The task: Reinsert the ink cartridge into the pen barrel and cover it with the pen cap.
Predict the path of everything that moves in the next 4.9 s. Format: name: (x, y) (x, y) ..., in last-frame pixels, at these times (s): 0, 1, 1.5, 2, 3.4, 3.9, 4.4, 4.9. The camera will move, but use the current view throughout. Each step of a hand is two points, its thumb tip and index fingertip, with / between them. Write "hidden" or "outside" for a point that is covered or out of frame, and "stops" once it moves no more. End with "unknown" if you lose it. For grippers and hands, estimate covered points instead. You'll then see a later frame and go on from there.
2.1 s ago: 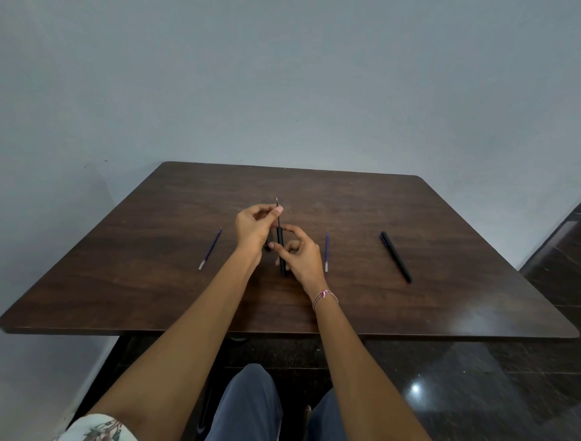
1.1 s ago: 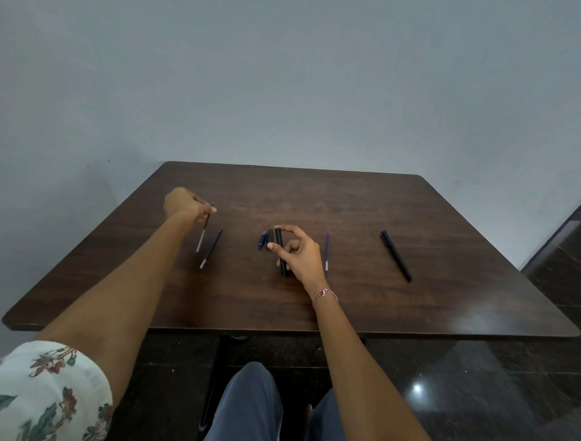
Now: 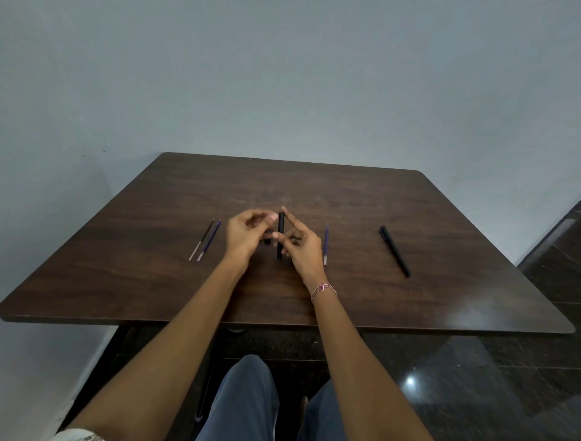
black pen barrel: (281, 235) (276, 236) (278, 233) (283, 239) (275, 229) (268, 225) (249, 219) (250, 221)
blue ink cartridge: (326, 245) (326, 245) (326, 245) (323, 242) (293, 197) (275, 206) (248, 195) (251, 195)
black pen grip with blue tip: (269, 231) (269, 231) (269, 231) (269, 231) (269, 231) (269, 231) (269, 231) (284, 228)
left hand: (273, 217)/(271, 216) (282, 228)/(276, 219) (288, 235)/(286, 224) (291, 238)/(287, 230) (281, 228)/(277, 215) (274, 222)/(269, 210) (252, 214)/(246, 206) (254, 214)/(249, 207)
right hand: (274, 234)/(285, 207) (312, 230)/(304, 220) (322, 240)/(336, 239) (321, 237)/(325, 236) (294, 202)/(294, 196) (283, 191)/(280, 196) (264, 213)/(264, 212) (259, 223)/(269, 223)

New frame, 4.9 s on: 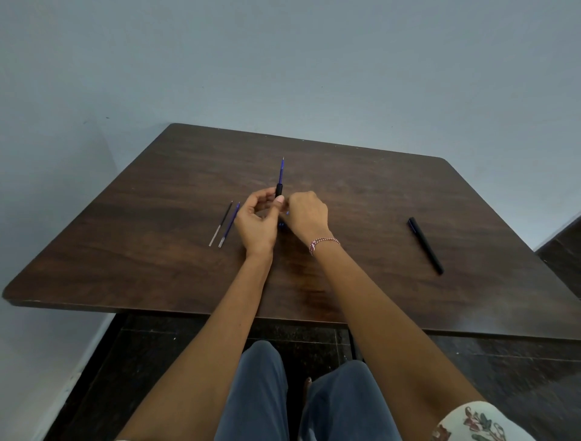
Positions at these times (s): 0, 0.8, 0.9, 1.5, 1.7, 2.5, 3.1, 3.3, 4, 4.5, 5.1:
black pen barrel: (276, 206) (298, 219) (301, 221) (308, 229) (309, 229) (309, 228) (308, 227) (308, 227) (312, 237) (312, 245) (322, 248)
blue ink cartridge: (281, 178) (311, 194) (317, 199) (333, 218) (335, 218) (334, 216) (332, 218) (331, 218) hidden hidden hidden
black pen grip with blue tip: (309, 216) (340, 211) (348, 214) (369, 205) (363, 207) (358, 206) (357, 209) (356, 208) (338, 217) stops
left hand: (280, 199)/(275, 190) (306, 213)/(304, 204) (310, 216)/(307, 208) (317, 230)/(320, 222) (317, 230)/(320, 222) (318, 227)/(322, 217) (314, 226)/(318, 217) (315, 226)/(320, 218) (323, 231)/(325, 222) (325, 236)/(326, 226) (329, 237)/(330, 231)
right hand: (282, 208)/(292, 208) (339, 207)/(340, 197) (347, 211)/(348, 199) (370, 206)/(379, 199) (364, 205)/(372, 198) (359, 207)/(360, 200) (361, 209)/(357, 202) (355, 208)/(351, 205) (344, 207)/(342, 210) (343, 214)/(347, 194) (356, 206)/(345, 198)

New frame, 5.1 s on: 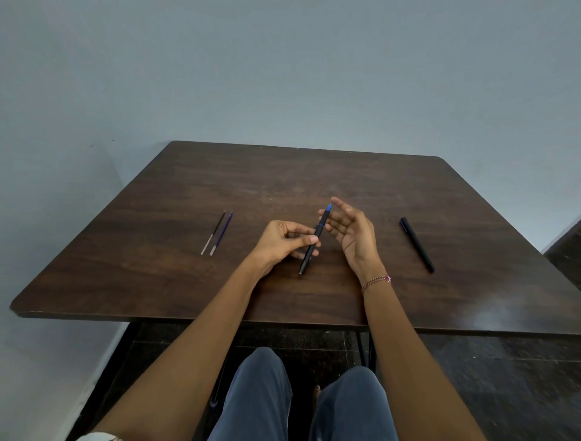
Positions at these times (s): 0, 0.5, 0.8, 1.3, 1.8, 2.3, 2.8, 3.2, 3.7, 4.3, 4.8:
right hand: (342, 209)/(331, 201) (325, 219)/(326, 203) (329, 209)/(320, 208) (324, 218)/(321, 207) (334, 214)/(323, 204) (323, 221)/(324, 211) (328, 217)/(325, 201) (332, 210)/(322, 202) (325, 218)/(322, 206) (330, 216)/(326, 200) (329, 216)/(335, 206)

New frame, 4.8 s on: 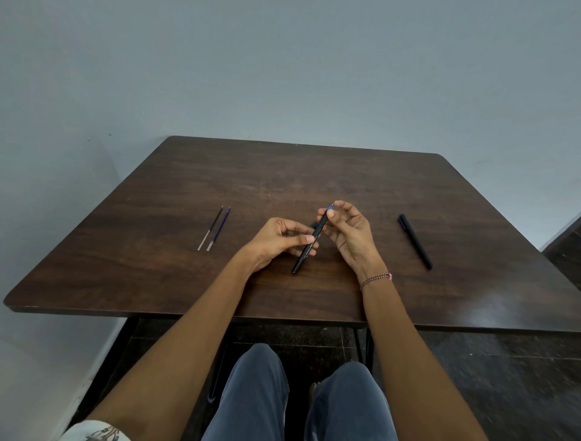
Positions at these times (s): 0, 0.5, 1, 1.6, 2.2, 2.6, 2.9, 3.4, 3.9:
black pen barrel: (306, 250) (304, 245) (296, 232) (301, 240) (302, 246) stops
black pen grip with blue tip: (325, 217) (319, 209) (303, 197) (312, 205) (323, 214) (325, 218) (326, 221) (324, 220) hidden
black and blue pen cap: hidden hidden (309, 233) (316, 222) (337, 210) (352, 204) (350, 203) (345, 203) (326, 209)
left hand: (312, 240)/(317, 234) (310, 231)/(312, 225) (298, 219)/(301, 215) (305, 225)/(307, 222) (311, 235)/(313, 229) (313, 237)/(314, 232) (312, 238)/(314, 233) (309, 236)/(314, 234) (307, 233)/(314, 233)
right hand: (327, 213)/(333, 202) (331, 209)/(329, 203) (318, 239)/(302, 220) (317, 227)/(314, 211) (335, 209)/(340, 192) (351, 202)/(360, 193) (349, 202)/(357, 192) (346, 203)/(352, 192) (313, 219)/(328, 196)

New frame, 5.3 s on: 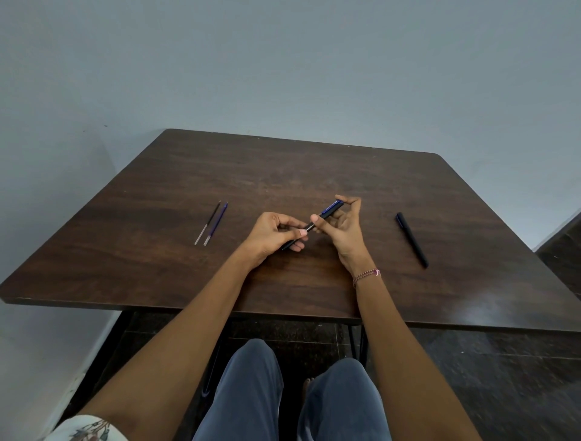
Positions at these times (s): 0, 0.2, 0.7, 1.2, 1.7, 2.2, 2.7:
black pen barrel: (297, 236) (299, 235) (321, 228) (368, 235) (401, 238) (406, 243) (408, 243)
black and blue pen cap: (331, 209) (330, 207) (340, 207) (371, 210) (390, 216) (392, 222) (395, 223)
left hand: (305, 233)/(308, 227) (307, 232)/(310, 226) (315, 250)/(318, 226) (373, 267)/(364, 235) (416, 261)/(399, 230) (425, 265)/(404, 235) (430, 267)/(403, 230)
right hand: (313, 219)/(335, 200) (313, 216)/(334, 196) (328, 211)/(341, 199) (384, 199)/(372, 206) (389, 200)/(390, 208) (393, 196)/(395, 213) (395, 198)/(397, 211)

